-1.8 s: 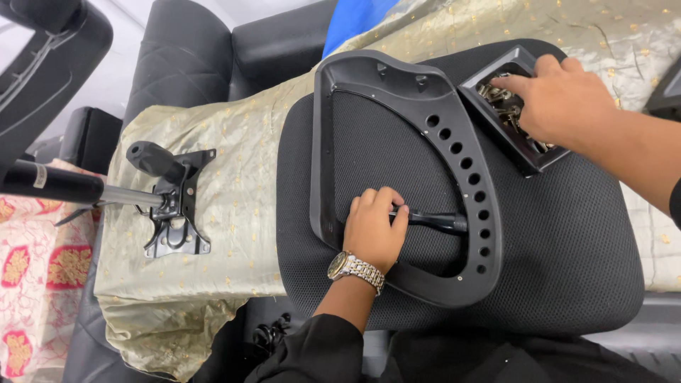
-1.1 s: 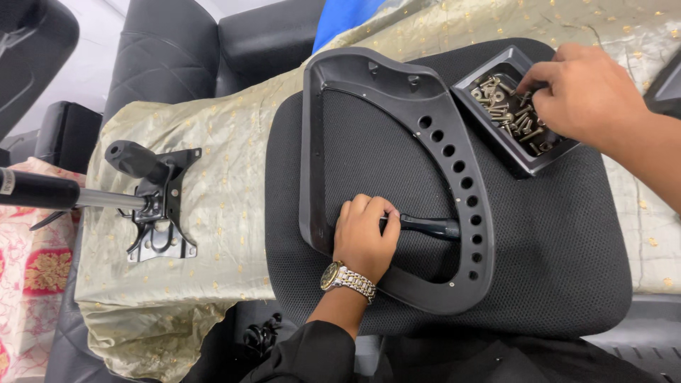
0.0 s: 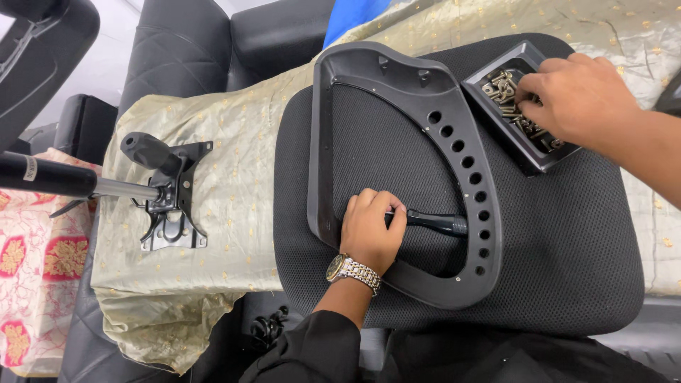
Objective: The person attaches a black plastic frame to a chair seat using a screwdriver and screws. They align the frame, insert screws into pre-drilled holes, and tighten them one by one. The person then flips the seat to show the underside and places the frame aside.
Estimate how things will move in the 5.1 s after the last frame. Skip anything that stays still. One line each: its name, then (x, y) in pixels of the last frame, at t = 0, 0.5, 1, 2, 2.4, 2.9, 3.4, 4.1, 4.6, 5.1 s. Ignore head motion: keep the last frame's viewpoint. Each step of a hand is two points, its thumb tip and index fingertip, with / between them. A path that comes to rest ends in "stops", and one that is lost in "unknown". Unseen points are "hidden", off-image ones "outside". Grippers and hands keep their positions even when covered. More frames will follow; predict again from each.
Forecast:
black plastic armrest frame: (454, 139) (454, 139) (454, 139) (454, 139) (445, 155) (445, 149) (452, 148) (451, 149) (454, 149) (424, 99)
black-handled screwdriver: (426, 220) (315, 216) (315, 216) (315, 216) (315, 216) (315, 216) (315, 216) (315, 216) (376, 218) (332, 203)
small silver screw: hidden (407, 175) (377, 202) hidden hidden (329, 219) (331, 220) stops
left hand: (402, 209)/(398, 211) (400, 175)/(410, 179) (373, 196)/(385, 203) (336, 244)/(345, 258) (342, 248)/(329, 253) (288, 219)/(337, 220) (298, 217)/(340, 223) (303, 220)/(340, 224) (339, 231)/(344, 224) (338, 223)/(346, 222)
right hand: (527, 106)/(528, 97) (419, 171)/(421, 162) (385, 205)/(381, 195) (359, 233)/(366, 231) (345, 213)/(346, 221) (335, 211)/(338, 219) (341, 223)/(350, 221) (336, 224)/(350, 224) (422, 221)/(396, 179) (394, 194)/(355, 152)

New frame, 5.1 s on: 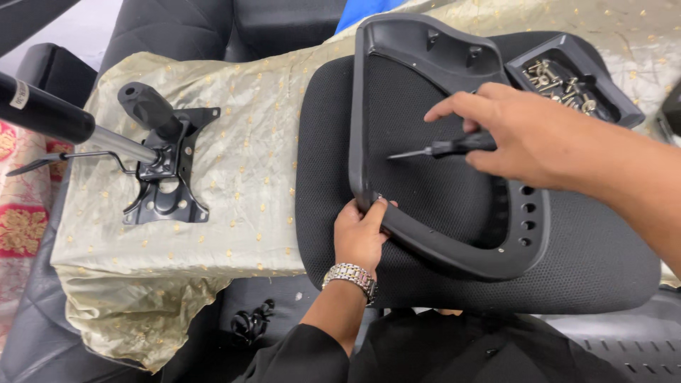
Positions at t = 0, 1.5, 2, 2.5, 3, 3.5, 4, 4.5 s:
black plastic armrest frame: (479, 81) (466, 62) (467, 66) (473, 70) (474, 71) (478, 77) stops
black-handled screwdriver: (445, 149) (395, 177) (389, 188) (389, 192) (393, 197) (394, 201) (397, 206) (385, 212)
small silver screw: (379, 196) (383, 202) (383, 203) (382, 206) (382, 207) stops
right hand: (469, 162)/(431, 116) (385, 163)/(368, 147) (379, 180)/(375, 165) (362, 164)/(373, 142) (370, 172)/(377, 164) (366, 160)/(379, 141) (383, 180)/(385, 160) (375, 178)/(372, 151)

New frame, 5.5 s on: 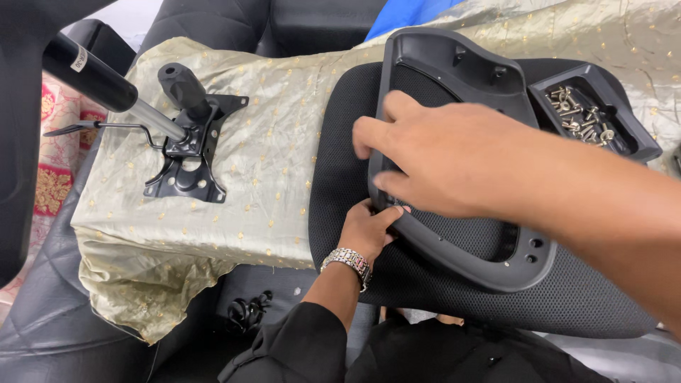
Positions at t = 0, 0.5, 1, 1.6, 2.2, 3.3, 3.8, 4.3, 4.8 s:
black plastic armrest frame: (500, 94) (495, 92) (509, 113) (509, 105) (518, 131) (509, 108) (514, 127) (512, 124) (511, 117)
black-handled screwdriver: (393, 198) (402, 177) (398, 195) (405, 175) hidden (405, 180) (399, 189) (397, 182) (404, 181)
right hand: (392, 178)/(386, 153) (417, 180)/(395, 161) (405, 184)/(383, 166) (408, 175)/(399, 164) (389, 178)/(396, 160) (413, 178)/(390, 158) (404, 191)/(376, 165) (402, 188)/(377, 163) (413, 184)/(382, 163)

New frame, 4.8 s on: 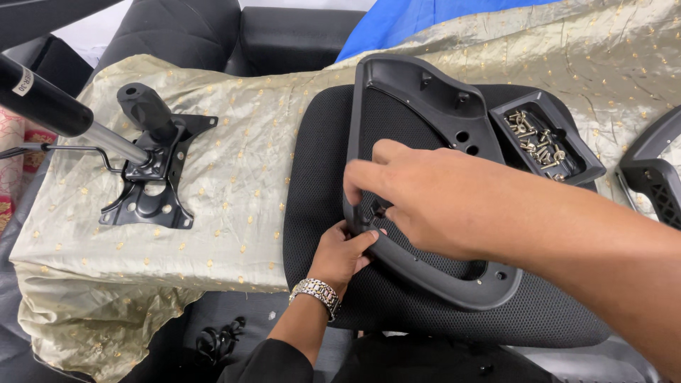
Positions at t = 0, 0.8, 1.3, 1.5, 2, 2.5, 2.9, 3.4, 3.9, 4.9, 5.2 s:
black plastic armrest frame: (477, 144) (481, 171) (489, 174) (481, 177) (479, 178) (474, 179) stops
black-handled screwdriver: (379, 207) (416, 189) (418, 195) stops
left hand: (374, 230)/(376, 223) (366, 220)/(367, 224) (371, 219)/(368, 223) (366, 217)/(362, 223) stops
right hand: (390, 215)/(359, 194) (440, 245)/(420, 215) (555, 187)/(544, 168) (569, 177)/(549, 171) (577, 160)/(553, 154) (577, 154)/(555, 149) (560, 152)/(532, 129) (553, 149)/(521, 124) (569, 155)/(527, 123) (563, 175)/(519, 158) (576, 174)/(542, 175)

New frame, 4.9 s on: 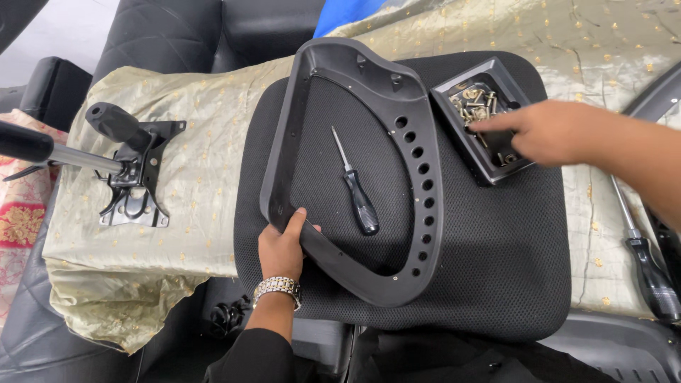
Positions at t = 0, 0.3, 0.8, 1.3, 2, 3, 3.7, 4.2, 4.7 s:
black plastic armrest frame: (420, 160) (421, 161) (421, 160) (420, 160) (420, 160) (421, 158) (432, 174) (423, 158) (409, 149)
left hand: (301, 210)/(311, 222) (301, 210)/(309, 220) (301, 211)/(310, 221) (302, 209)/(311, 222) (302, 208)/(308, 222) (300, 208)/(308, 221) (304, 210)/(310, 214) (285, 228)/(293, 217) (307, 238)/(308, 228)
right hand: (529, 139)/(483, 125) (542, 137)/(509, 141) (547, 135)/(507, 114) (554, 120)/(532, 124) (557, 127)/(539, 134) (536, 158)/(523, 161) (508, 162)/(528, 162) (518, 161)/(534, 161) (382, 231)/(381, 222)

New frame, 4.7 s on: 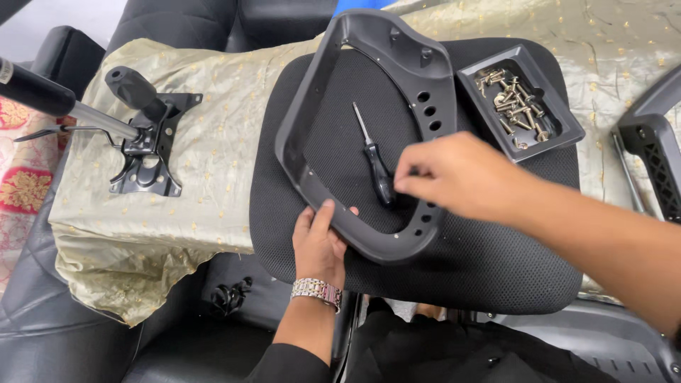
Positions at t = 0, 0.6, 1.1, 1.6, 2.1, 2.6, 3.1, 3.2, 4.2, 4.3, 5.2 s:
black plastic armrest frame: (434, 118) (439, 131) (432, 129) (427, 113) (421, 113) (421, 79) (423, 87) stops
black-handled screwdriver: (375, 157) (375, 157) (375, 157) (375, 157) (361, 135) (339, 150) (320, 147) (328, 144) (334, 147) (333, 144) (326, 149)
small silver screw: hidden (349, 208) (348, 207) (347, 208) (347, 208) (324, 206) stops
left hand: (327, 199)/(325, 194) (341, 206)/(331, 202) stops
right hand: (408, 188)/(405, 182) (356, 208)/(362, 209) (352, 206)/(360, 208) (374, 172)/(388, 167) (376, 188)/(357, 158) (316, 146)/(331, 121) (297, 166)/(311, 139) (298, 160)/(315, 135) (303, 154)/(323, 132) (304, 157)/(322, 135) (301, 169)/(314, 144)

